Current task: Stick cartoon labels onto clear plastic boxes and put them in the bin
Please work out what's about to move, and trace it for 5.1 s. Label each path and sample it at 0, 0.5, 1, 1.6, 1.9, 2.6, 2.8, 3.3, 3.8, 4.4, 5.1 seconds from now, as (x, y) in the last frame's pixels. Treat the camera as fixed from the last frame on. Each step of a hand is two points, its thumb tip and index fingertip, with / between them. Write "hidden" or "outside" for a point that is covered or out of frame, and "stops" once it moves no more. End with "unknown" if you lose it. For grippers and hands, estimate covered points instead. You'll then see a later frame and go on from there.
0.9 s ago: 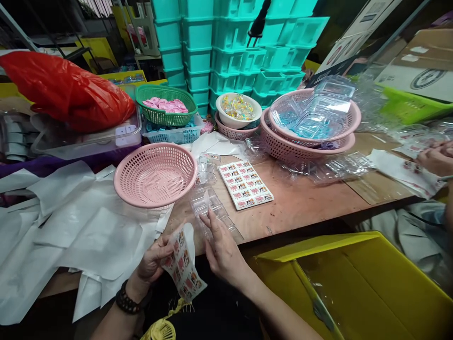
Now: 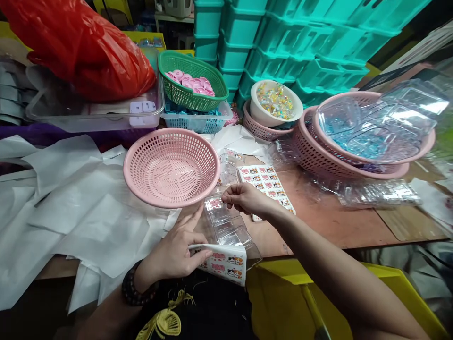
cartoon sticker sheet with white backing: (222, 263) (225, 262) (230, 265) (233, 264) (233, 264) (231, 264) (231, 264) (226, 263) (236, 266) (246, 295) (238, 290)
cartoon cat label: (215, 203) (215, 202) (220, 202) (220, 202) (220, 202) (220, 201) (220, 201) (223, 202) stops
left hand: (209, 253)/(208, 255) (211, 253)/(210, 253) (217, 252)/(213, 250) (220, 248)/(215, 248) (219, 248)/(214, 248) (217, 248)/(214, 248) (219, 248)/(216, 247) (219, 243)/(214, 248) (224, 252)/(221, 239) (245, 271)/(237, 264) (253, 283)/(244, 270)
right hand: (218, 198)/(226, 202) (216, 196)/(223, 202) (225, 198)/(231, 201) (225, 196)/(230, 203) (224, 195)/(229, 203) (225, 195)/(228, 202) (225, 195)/(228, 201) (224, 195)/(233, 191) (244, 260)/(248, 257) (246, 275)/(245, 271) (258, 279)/(245, 271)

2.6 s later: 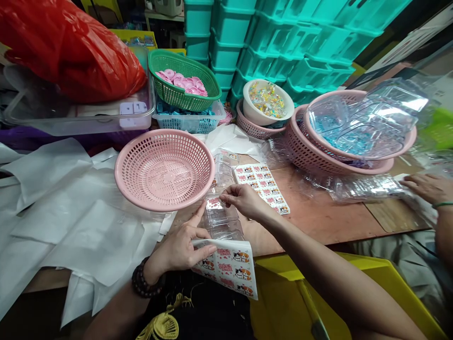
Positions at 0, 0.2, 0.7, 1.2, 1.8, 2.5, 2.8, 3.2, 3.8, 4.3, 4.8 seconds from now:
cartoon sticker sheet with white backing: (227, 265) (228, 265) (223, 264) (232, 268) (243, 297) (235, 292) (246, 307) (238, 291) (235, 286) (233, 292) (239, 310)
cartoon cat label: hidden hidden hidden hidden hidden hidden (267, 261) (225, 233) stops
left hand: (214, 250)/(210, 249) (215, 250)/(212, 249) (215, 245)/(211, 249) (220, 254)/(217, 241) (241, 272)/(234, 265) (250, 284)/(241, 271) (236, 288)/(229, 292) (220, 285)/(223, 285) (218, 279)/(220, 282) (218, 277)/(216, 282) (232, 297)/(232, 270)
right hand: (220, 195)/(224, 202) (220, 195)/(223, 202) (219, 196)/(228, 191) (240, 261)/(244, 258) (242, 276)/(242, 271) (255, 279)/(241, 272) (276, 270)/(271, 275) (228, 231)/(238, 232) (224, 227)/(235, 230) (242, 232)/(250, 223) (255, 296)/(253, 300)

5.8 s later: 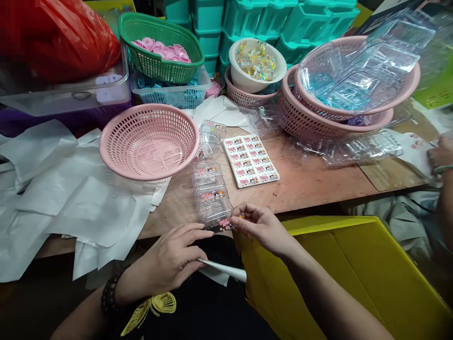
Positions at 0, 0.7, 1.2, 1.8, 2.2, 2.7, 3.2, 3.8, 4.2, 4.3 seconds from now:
cartoon sticker sheet with white backing: (221, 272) (214, 271) (214, 263) (216, 267) (212, 257) (213, 270) (212, 268) (218, 244) stops
cartoon cat label: (226, 224) (216, 227) (218, 227) (211, 229) (214, 228) stops
cartoon cat label: hidden hidden hidden hidden hidden hidden (207, 278) (218, 211) (208, 212) (208, 211)
left hand: (200, 258)/(206, 263) (198, 258)/(203, 261) (201, 253)/(201, 259) (203, 251)/(205, 254) (204, 249)/(208, 233) (214, 259)/(217, 248) (207, 268)/(211, 266) (203, 245)/(209, 246) (202, 247)/(208, 247) (201, 248)/(208, 247)
right hand: (228, 217)/(234, 219) (217, 220)/(221, 224) (228, 217)/(236, 203) (216, 211)/(219, 206) (223, 252)/(221, 250) (224, 250)/(219, 250) (233, 278)/(215, 297) (227, 206)/(234, 212) (213, 204)/(224, 210) (211, 205)/(223, 210)

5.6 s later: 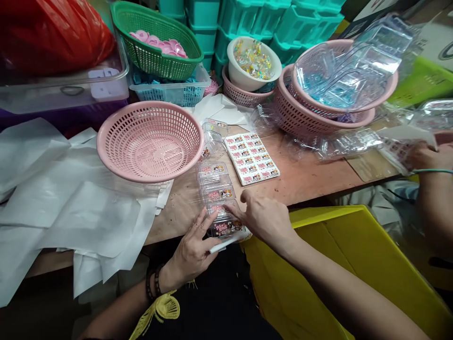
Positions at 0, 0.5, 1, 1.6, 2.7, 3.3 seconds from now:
cartoon sticker sheet with white backing: (228, 242) (223, 256) (235, 273) (229, 242) (232, 237) (229, 238)
cartoon cat label: hidden hidden (247, 249) (261, 179) (219, 177) (213, 179)
left hand: (215, 244)/(222, 243) (207, 239)/(211, 231) (232, 243)/(227, 249) (223, 217)/(220, 216) (216, 213)/(218, 210) (215, 213)/(214, 214)
right hand: (228, 201)/(243, 202) (241, 242)/(243, 238) (251, 244)/(249, 242) (262, 184)/(258, 175) (216, 170)/(225, 175) (212, 174)/(219, 177)

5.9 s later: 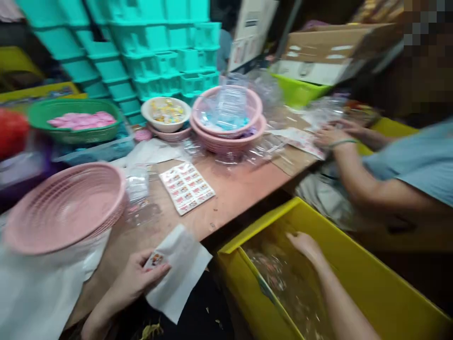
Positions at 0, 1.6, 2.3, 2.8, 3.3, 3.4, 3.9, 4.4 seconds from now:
cartoon sticker sheet with white backing: (178, 271) (166, 265) (165, 271) (181, 269) (162, 253) (155, 252) (153, 268) (176, 267)
bunch of labelled clear plastic boxes: (139, 194) (139, 194) (237, 190) hidden hidden hidden hidden hidden
cartoon cat label: (155, 260) (147, 258) (143, 265) (164, 253) (145, 249) (138, 247) (139, 257) (164, 256)
left hand: (173, 262)/(170, 262) (157, 258)/(161, 252) (151, 266)/(155, 269) (175, 262)/(173, 252) (149, 252)/(146, 253) (144, 252)/(142, 253) (140, 262)/(143, 263) (169, 260)/(167, 264)
right hand: (281, 218)/(293, 235) (231, 197)/(233, 185) (239, 199)/(236, 190) unknown

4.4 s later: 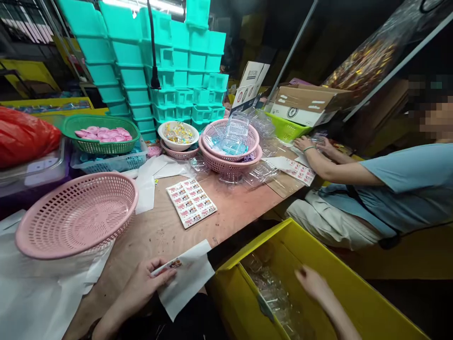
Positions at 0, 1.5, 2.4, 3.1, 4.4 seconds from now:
cartoon sticker sheet with white backing: (184, 277) (127, 283) hidden hidden hidden
clear plastic box: hidden (125, 229) (125, 229) (143, 242) (140, 243)
cartoon cat label: (172, 265) (134, 270) (171, 202) (144, 250) (148, 245)
left hand: (179, 268)/(174, 275) (131, 271)/(136, 276) outside (130, 236)/(141, 230) (143, 241)/(140, 232)
right hand: (279, 236)/(285, 246) (142, 270)/(153, 255) (163, 205)/(174, 185) (150, 242)/(160, 246) (147, 239)/(159, 243)

